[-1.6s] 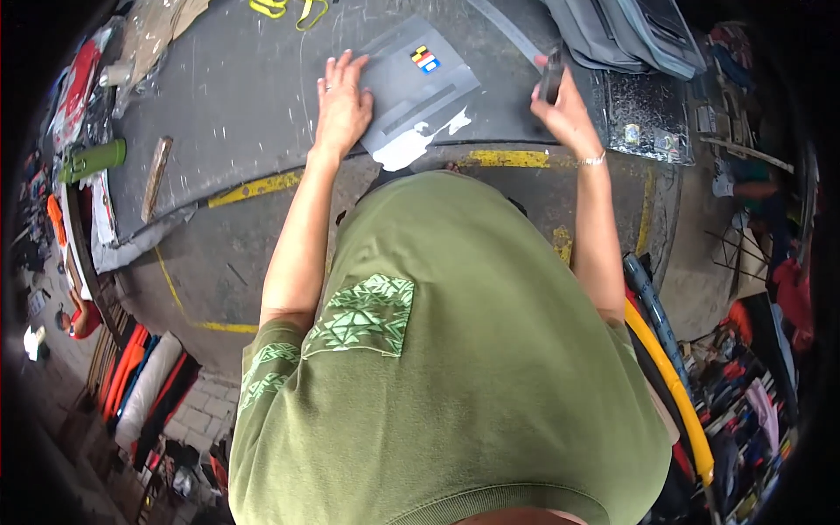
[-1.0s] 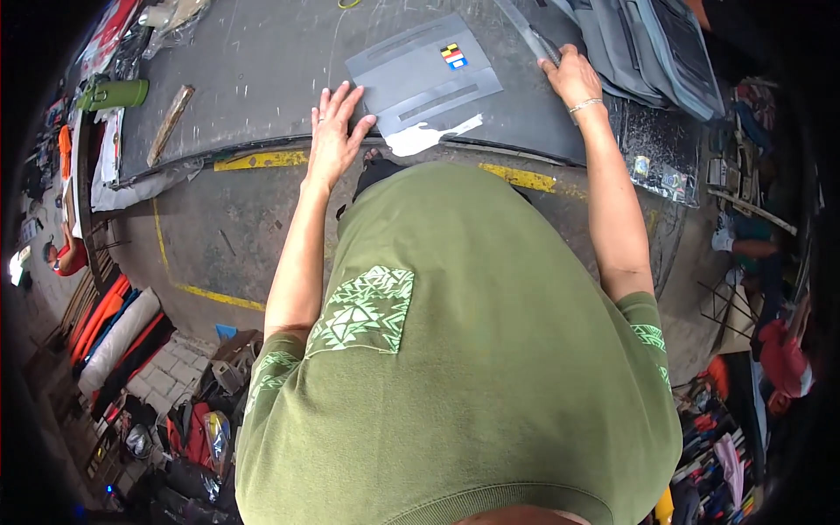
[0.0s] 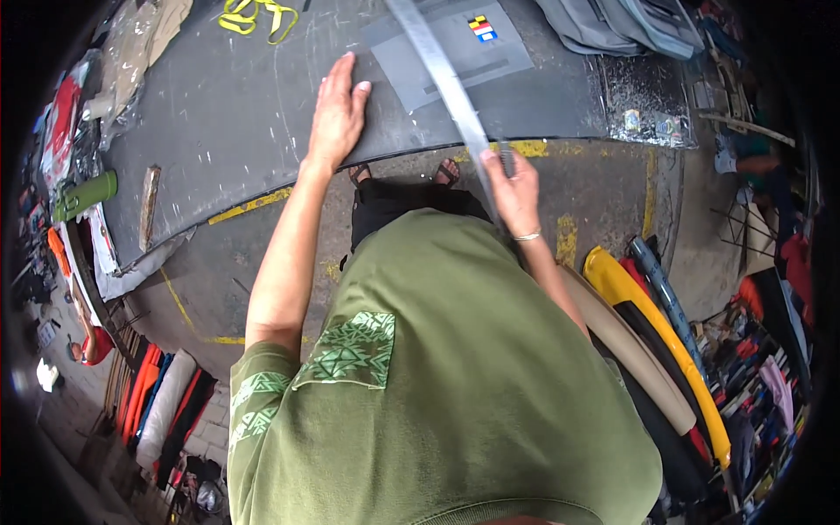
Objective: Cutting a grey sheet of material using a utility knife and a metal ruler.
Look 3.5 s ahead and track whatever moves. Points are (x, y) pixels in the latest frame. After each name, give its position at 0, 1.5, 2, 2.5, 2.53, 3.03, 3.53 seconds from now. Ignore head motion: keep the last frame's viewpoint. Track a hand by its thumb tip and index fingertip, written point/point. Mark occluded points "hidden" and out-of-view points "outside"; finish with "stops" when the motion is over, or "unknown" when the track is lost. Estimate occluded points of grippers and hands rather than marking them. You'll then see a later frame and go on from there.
long metal ruler: (444, 76) (404, 80) (407, 88) stops
utility knife: (505, 151) (477, 143) stops
left hand: (373, 84)/(355, 54) (412, 102)/(379, 45) unknown
right hand: (489, 155)/(492, 160) (451, 157)/(454, 163) stops

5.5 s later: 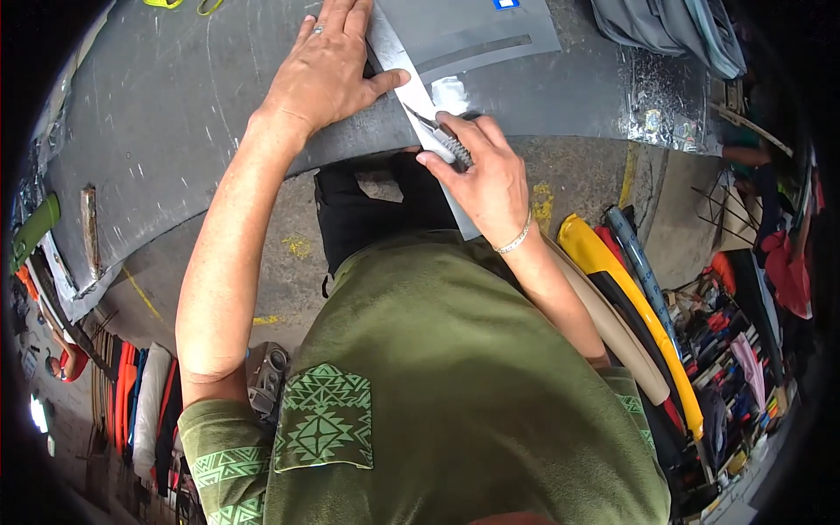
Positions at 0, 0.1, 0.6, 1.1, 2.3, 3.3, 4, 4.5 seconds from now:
utility knife: (446, 140) (445, 142) (435, 146) (433, 150) (454, 139) (441, 100) (441, 99) hidden
right hand: (430, 155)/(450, 116) (429, 160)/(447, 117) (428, 161)/(442, 117) (428, 165)/(437, 120) (442, 154)/(460, 96) (454, 126)/(446, 80) (458, 122)/(441, 79) unknown

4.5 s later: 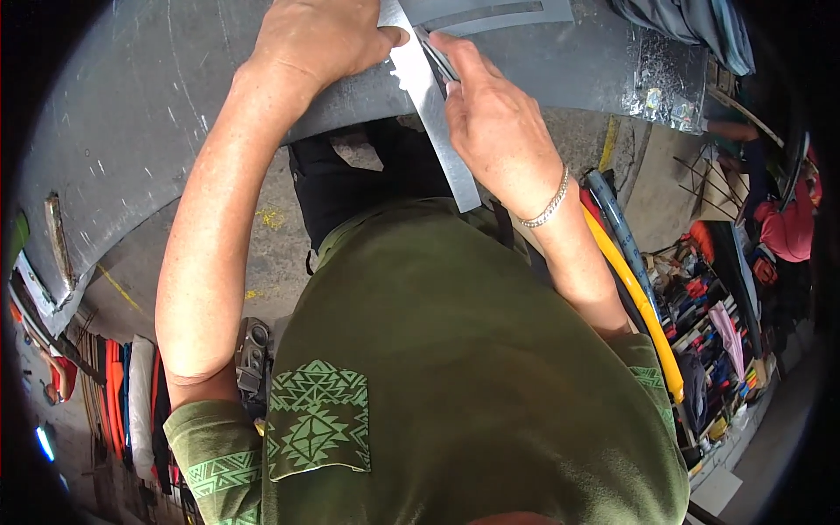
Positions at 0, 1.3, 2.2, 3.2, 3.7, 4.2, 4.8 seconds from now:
long metal ruler: (403, 39) hidden (405, 44) (405, 54) stops
utility knife: hidden (444, 69) (629, 83) (413, 13) stops

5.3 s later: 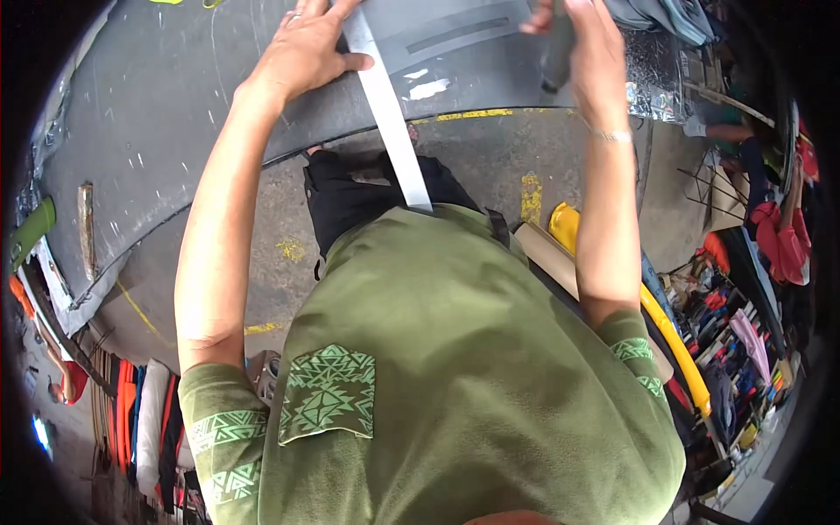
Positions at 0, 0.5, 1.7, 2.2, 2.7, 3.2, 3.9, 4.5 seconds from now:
grey sheet with colourful flag patch: (444, 18) (444, 18) (454, 52) stops
long metal ruler: (369, 66) (335, 74) (286, 96) (281, 89) stops
utility knife: (558, 50) (587, 106) (439, 82) (427, 72) (426, 72) (426, 71) (425, 73) (417, 74)
left hand: (369, 62)/outside (356, 61)/outside (372, 39)/(363, 19) (379, 46)/(367, 19) (378, 44)/(369, 20) unknown
right hand: outside (593, 148)/(597, 124) (458, 103)/(449, 56) (440, 90)/(422, 49) (444, 93)/(423, 51) (444, 92)/(421, 51) (444, 94)/(423, 52) (433, 95)/(416, 54)

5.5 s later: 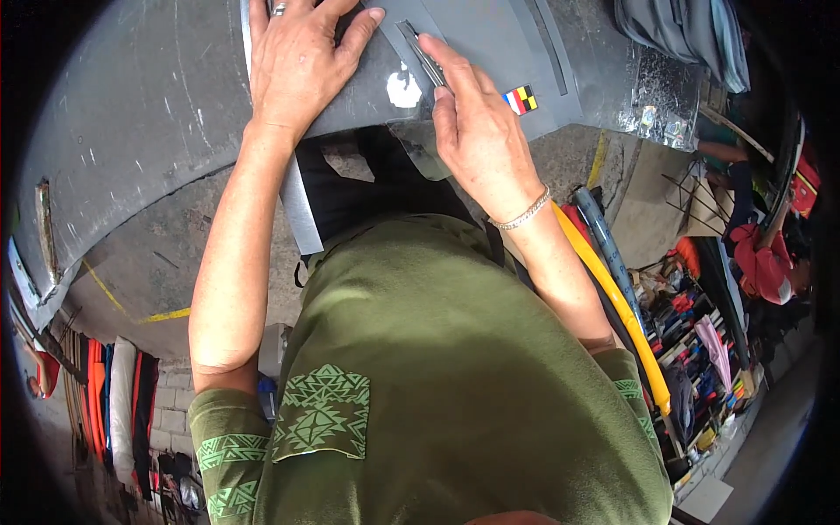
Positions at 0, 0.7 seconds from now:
utility knife: (429, 63) (450, 66)
right hand: (444, 97)/(433, 40) (471, 88)/(470, 31)

